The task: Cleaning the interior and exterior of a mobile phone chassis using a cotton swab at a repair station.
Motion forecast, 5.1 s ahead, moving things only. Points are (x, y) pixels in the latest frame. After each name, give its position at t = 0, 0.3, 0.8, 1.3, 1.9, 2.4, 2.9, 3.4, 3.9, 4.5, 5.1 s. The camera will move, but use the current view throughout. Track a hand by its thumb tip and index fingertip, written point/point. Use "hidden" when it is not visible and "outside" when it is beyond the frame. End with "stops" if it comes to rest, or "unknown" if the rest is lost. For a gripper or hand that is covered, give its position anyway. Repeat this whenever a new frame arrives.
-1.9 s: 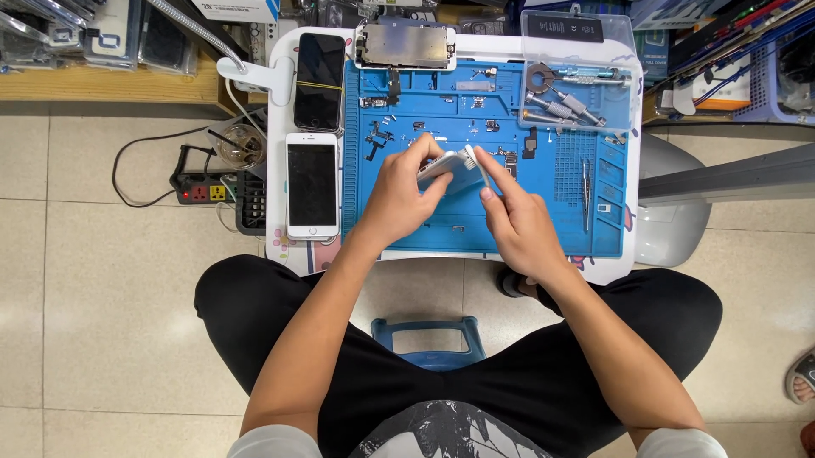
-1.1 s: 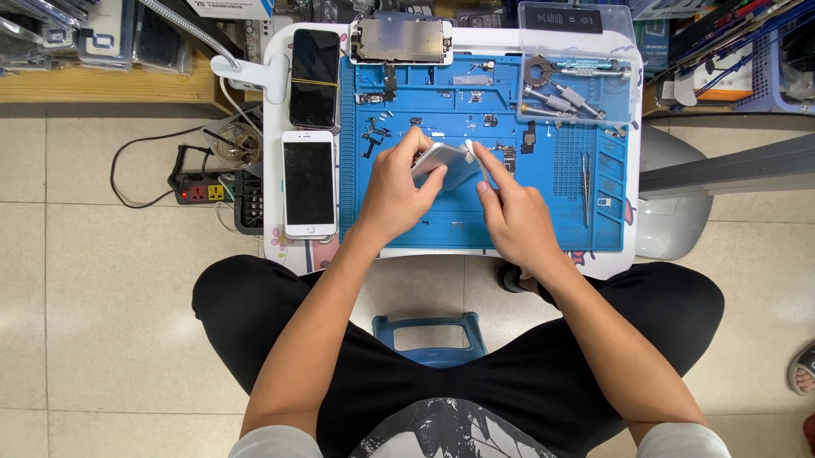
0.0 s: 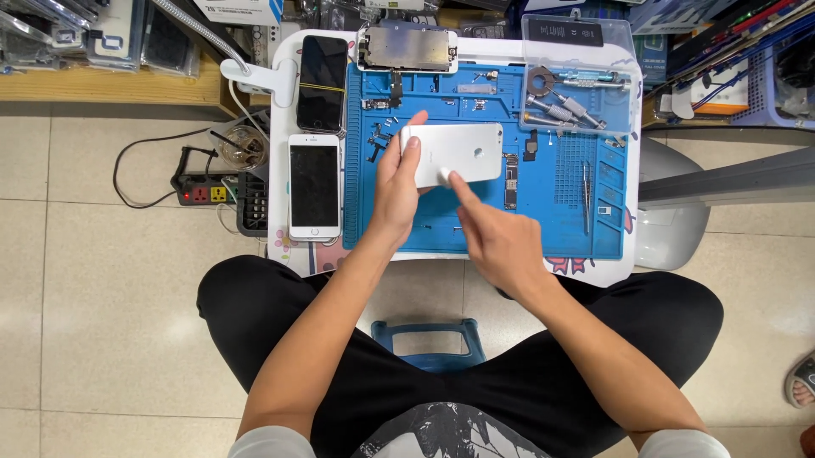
silver iPhone chassis: (452, 154) (480, 164) (491, 169) (503, 171) (500, 173) (504, 175) (498, 168) (495, 165) (495, 164) (490, 155) (483, 213)
white and pink toothbrush: (474, 207) (471, 214) (495, 193) (492, 196) (497, 189) (491, 194) (490, 201) (509, 183) (517, 179) (591, 166) (559, 180)
left hand: (414, 142)/(425, 116) (431, 158)/(445, 133) (467, 175)/(470, 131) (470, 181)/(478, 136) (466, 179)/(471, 136) (469, 179)/(476, 136) (465, 175)/(470, 135) (463, 177)/(463, 137) (464, 177)/(464, 137) (452, 164)/(447, 129) (462, 172)/(512, 188)
right hand: (465, 212)/(451, 177) (467, 213)/(448, 177) (495, 192)/(490, 154) (489, 195)/(481, 158) (496, 186)/(480, 151) (490, 191)/(475, 157) (486, 195)/(470, 159) (506, 186)/(502, 145) (515, 178)/(509, 135) (587, 142)/(614, 103) (530, 171)/(522, 184)

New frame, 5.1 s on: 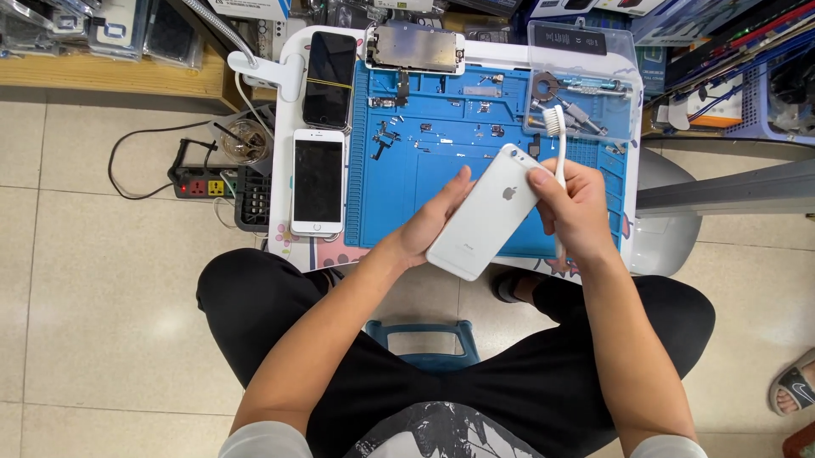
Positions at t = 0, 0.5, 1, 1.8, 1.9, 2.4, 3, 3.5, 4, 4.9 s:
silver iPhone chassis: (485, 212) (452, 161) (448, 164) (456, 160) (454, 158) (455, 158) (450, 154) (431, 142) (436, 150) (455, 186)
white and pink toothbrush: (560, 182) (527, 176) (525, 166) (515, 196) (519, 190) (530, 171) (525, 185) (508, 199) (522, 169) (499, 184)
left hand: (467, 172)/(514, 189) (429, 119)/(475, 129) (425, 131)/(472, 144) (427, 131)/(479, 124) (431, 134)/(476, 127) (434, 130)/(477, 127) (425, 120)/(476, 128) (406, 117)/(445, 101) (424, 134)/(425, 106) (465, 183)/(454, 149)
right hand: (532, 172)/(524, 185) (522, 178)/(520, 163) (522, 167)/(510, 166) (507, 193)/(501, 200) (510, 188)/(504, 191) (523, 171)/(515, 170) (515, 182)/(508, 188) (497, 197)/(489, 206) (516, 167)/(512, 161) (491, 181)/(486, 183)

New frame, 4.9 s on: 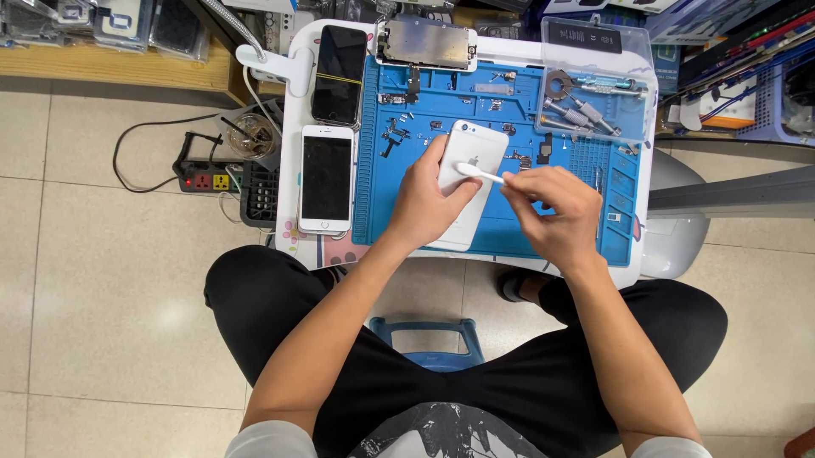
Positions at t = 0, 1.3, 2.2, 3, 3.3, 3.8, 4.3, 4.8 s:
silver iPhone chassis: (466, 184) (472, 178) (443, 197) (441, 175) (441, 150) (458, 158) (470, 163) (466, 171)
white and pink toothbrush: (514, 184) (567, 153) (375, 118) (330, 96) (344, 90) stops
left hand: (477, 182)/(466, 147) (485, 171)/(474, 146) (449, 174)/(455, 157) (423, 130)/(449, 133) (412, 116)/(434, 133) (432, 128)/(457, 131) (447, 163)/(431, 129) (449, 165)/(439, 151)
right hand: (503, 181)/(498, 183) (560, 147)/(557, 143) (366, 116)/(363, 97) (332, 84)/(345, 55) (462, 131)/(461, 143) (493, 201)/(452, 176) (487, 188)/(510, 148) (485, 195)/(511, 153)

